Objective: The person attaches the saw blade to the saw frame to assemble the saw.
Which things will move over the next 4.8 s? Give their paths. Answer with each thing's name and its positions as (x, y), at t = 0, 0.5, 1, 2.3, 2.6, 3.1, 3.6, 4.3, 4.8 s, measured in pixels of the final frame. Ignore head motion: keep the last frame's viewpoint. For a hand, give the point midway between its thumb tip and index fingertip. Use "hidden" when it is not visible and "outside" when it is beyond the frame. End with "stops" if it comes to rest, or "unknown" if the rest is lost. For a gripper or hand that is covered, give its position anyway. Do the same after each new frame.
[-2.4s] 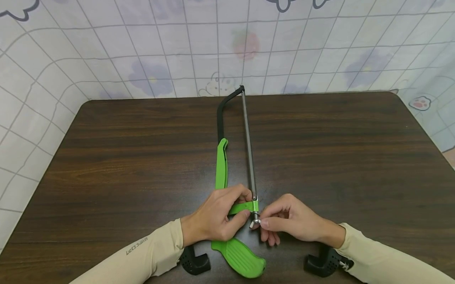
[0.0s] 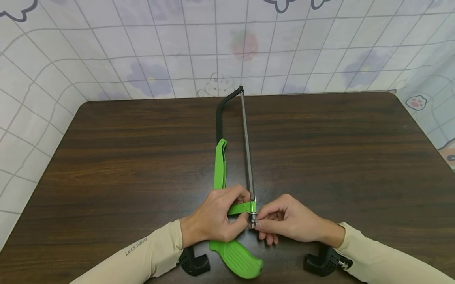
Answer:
silver wing nut: (253, 224) (254, 224) (254, 223) (255, 223) (254, 219) (255, 212) stops
left hand: (245, 205) (245, 206) (246, 206) (246, 205) (246, 203) (247, 197) stops
right hand: (255, 226) (256, 230) (257, 227) (256, 227) (256, 227) (258, 220) (256, 217) stops

